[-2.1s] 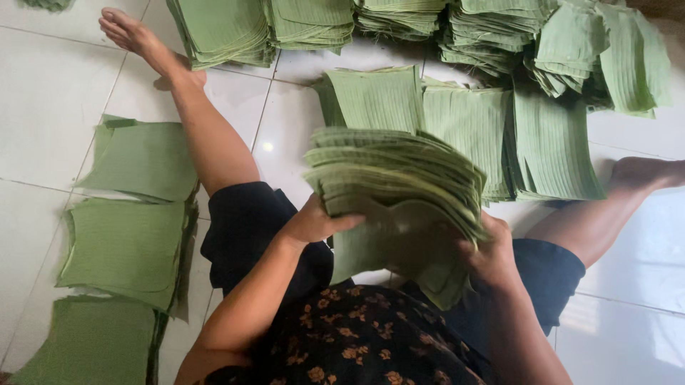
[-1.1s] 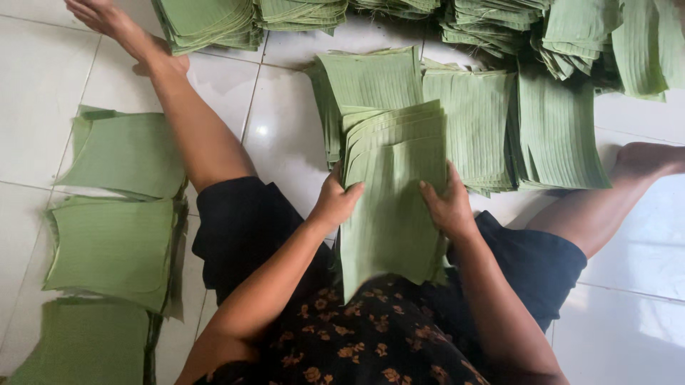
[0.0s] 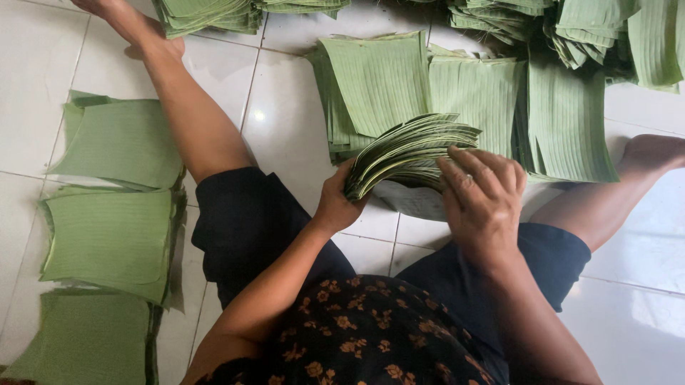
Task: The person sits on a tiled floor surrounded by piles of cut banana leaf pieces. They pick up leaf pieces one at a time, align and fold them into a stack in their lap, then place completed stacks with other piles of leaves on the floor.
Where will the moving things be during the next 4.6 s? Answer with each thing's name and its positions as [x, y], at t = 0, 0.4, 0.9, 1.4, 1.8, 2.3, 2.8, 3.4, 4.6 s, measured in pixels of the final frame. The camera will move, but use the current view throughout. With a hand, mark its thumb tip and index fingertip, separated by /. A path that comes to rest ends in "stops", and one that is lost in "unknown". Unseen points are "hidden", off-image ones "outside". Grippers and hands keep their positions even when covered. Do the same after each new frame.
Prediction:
bundle of cut banana leaves: [409, 160] [405, 162] [410, 169] [414, 171] [419, 167] [421, 162] [404, 171] [394, 163] [408, 166]
cut banana leaf sheets: hidden hidden [572, 143] [588, 132] [595, 127] [574, 116] stops
right hand: [445, 179]/[442, 159] [424, 176]/[418, 161] [602, 105]/[610, 95] unknown

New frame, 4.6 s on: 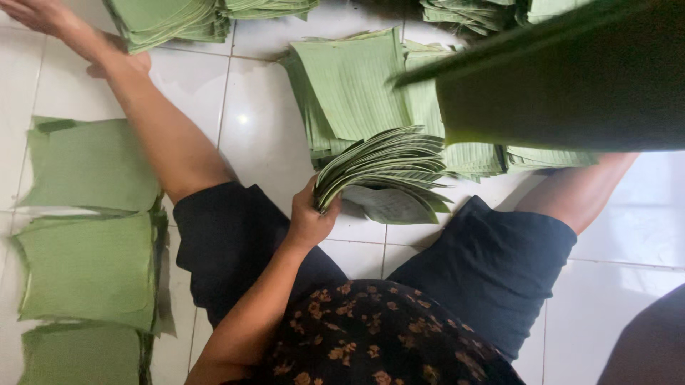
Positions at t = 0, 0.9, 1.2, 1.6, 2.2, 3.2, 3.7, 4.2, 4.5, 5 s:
bundle of cut banana leaves: [385, 171] [382, 168] [382, 167] [371, 179] [366, 183] [359, 195] [378, 199] [387, 162] [386, 157] [385, 156]
cut banana leaf sheets: [557, 80] [550, 103] [537, 111] [537, 111] [537, 111] [537, 111] [537, 111] [537, 111] hidden hidden
cut banana leaf sheets: hidden hidden hidden hidden hidden hidden [439, 140] [638, 84] [557, 112] [544, 106]
right hand: [631, 41]/[637, 32] [584, 147]/[577, 144] [462, 207]/[493, 167] [392, 155]/[381, 132] [362, 150]/[354, 134] [356, 175]/[341, 159] [486, 97]/[494, 86] [675, 122]/outside [582, 156]/[589, 158] [507, 122]/[494, 113]

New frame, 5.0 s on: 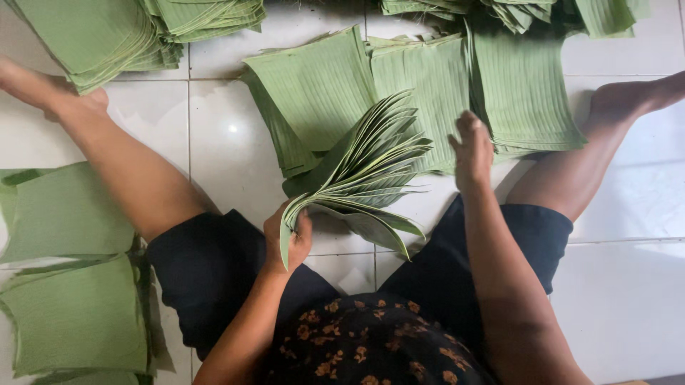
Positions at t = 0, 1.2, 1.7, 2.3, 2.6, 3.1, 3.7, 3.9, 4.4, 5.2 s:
bundle of cut banana leaves: [359, 173] [369, 202] [394, 216] [388, 229] [392, 218] [381, 212] [377, 205] [379, 207] [379, 194] [365, 209]
cut banana leaf sheets: hidden hidden hidden hidden hidden hidden hidden hidden [393, 245] [578, 60]
left hand: [304, 210]/[304, 198] [314, 206]/[309, 186] [333, 233]/[330, 205] [343, 263]/[342, 212] [344, 239]/[347, 216] [341, 231]/[336, 207] [340, 228]/[332, 204] [344, 233]/[332, 203] [348, 232]/[333, 203] [319, 224]/[317, 209]
right hand: [484, 118]/[471, 108] [454, 164]/[391, 162] [432, 207]/[427, 178] [408, 260]/[425, 209] [413, 234]/[424, 192] [398, 229]/[402, 186] [409, 240]/[403, 230] [406, 241]/[407, 224] [463, 232]/[465, 211] [616, 109]/[609, 108]

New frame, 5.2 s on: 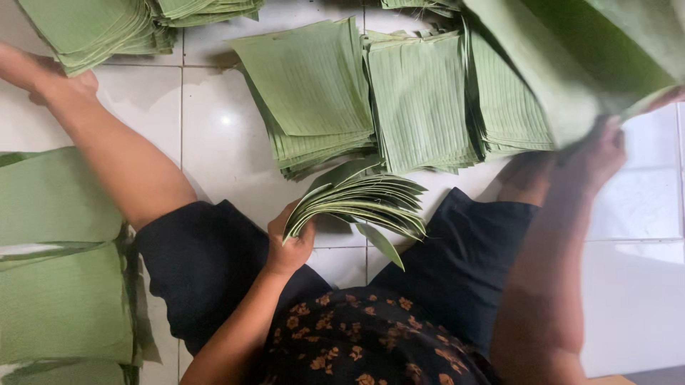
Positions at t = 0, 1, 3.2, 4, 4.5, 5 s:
bundle of cut banana leaves: [359, 201] [361, 188] [343, 200] [340, 194] [329, 214] [344, 200]
cut banana leaf sheets: [573, 59] [409, 103] [409, 103] hidden hidden hidden
cut banana leaf sheets: hidden hidden [526, 54] [365, 130] stops
left hand: [311, 215]/[310, 199] [319, 210]/[313, 194] [292, 204]/[287, 193] [288, 207]/[286, 194] [285, 220]/[282, 196] [300, 223]/[295, 193]
right hand: [608, 109]/[601, 108] [450, 177]/[445, 168] [667, 60]/[684, 38] [420, 219]/[407, 196] [340, 251]/[346, 204] [363, 234]/[375, 171]

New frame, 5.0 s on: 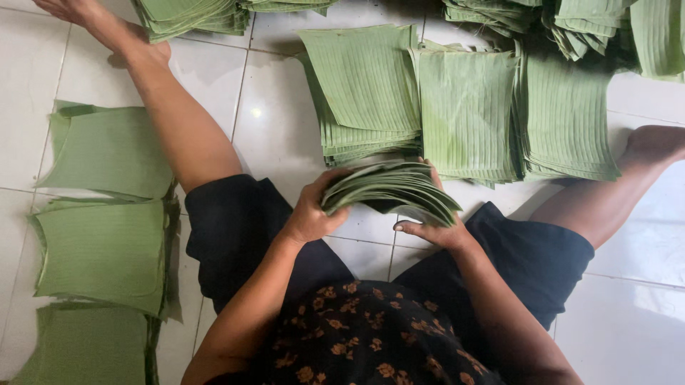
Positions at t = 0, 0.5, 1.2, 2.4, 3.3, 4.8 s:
bundle of cut banana leaves: [391, 189] [393, 197] [401, 165] [387, 176] [378, 177] [387, 185]
cut banana leaf sheets: hidden hidden hidden [421, 140] [523, 82] [454, 113]
left hand: [348, 203]/[349, 173] [351, 194]/[354, 185] [360, 181]/[361, 160] [369, 185]/[357, 150] [323, 178]/[322, 167] [348, 199]/[348, 169]
right hand: [400, 227]/[423, 168] [421, 191]/[426, 173] [437, 180]/[437, 148] [494, 108]/[486, 108] [523, 152]/[517, 152] [400, 205]/[402, 191]

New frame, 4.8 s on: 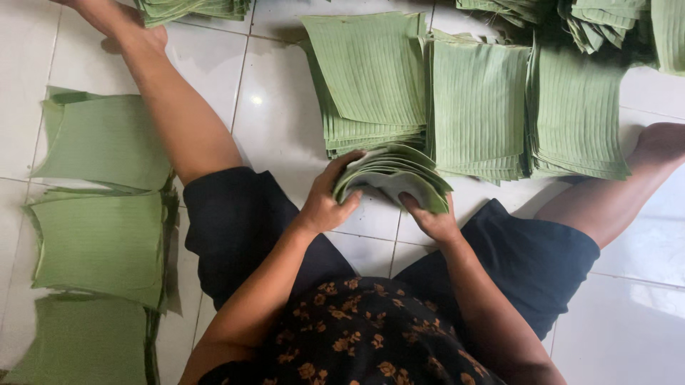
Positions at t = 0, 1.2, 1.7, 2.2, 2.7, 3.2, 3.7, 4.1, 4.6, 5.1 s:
bundle of cut banana leaves: [393, 180] [399, 169] [384, 174] [397, 170] [399, 172] [404, 170] [397, 165] [395, 169] [396, 167] [397, 161]
cut banana leaf sheets: hidden hidden hidden [580, 62] [493, 104] [478, 102] stops
left hand: [353, 194]/[353, 163] [358, 179]/[357, 164] [360, 184]/[360, 164] [352, 181]/[355, 168] [352, 183]/[355, 169] [354, 183]/[356, 169] [355, 184]/[356, 168] [355, 185]/[357, 168] stops
right hand: [405, 200]/[407, 186] [419, 182]/[429, 149] [388, 146]/[383, 138] outside [491, 155]/[494, 153] [483, 181]/[471, 171] [425, 183]/[419, 167] [421, 198]/[417, 185] [401, 198]/[399, 183] [456, 179]/[468, 176]

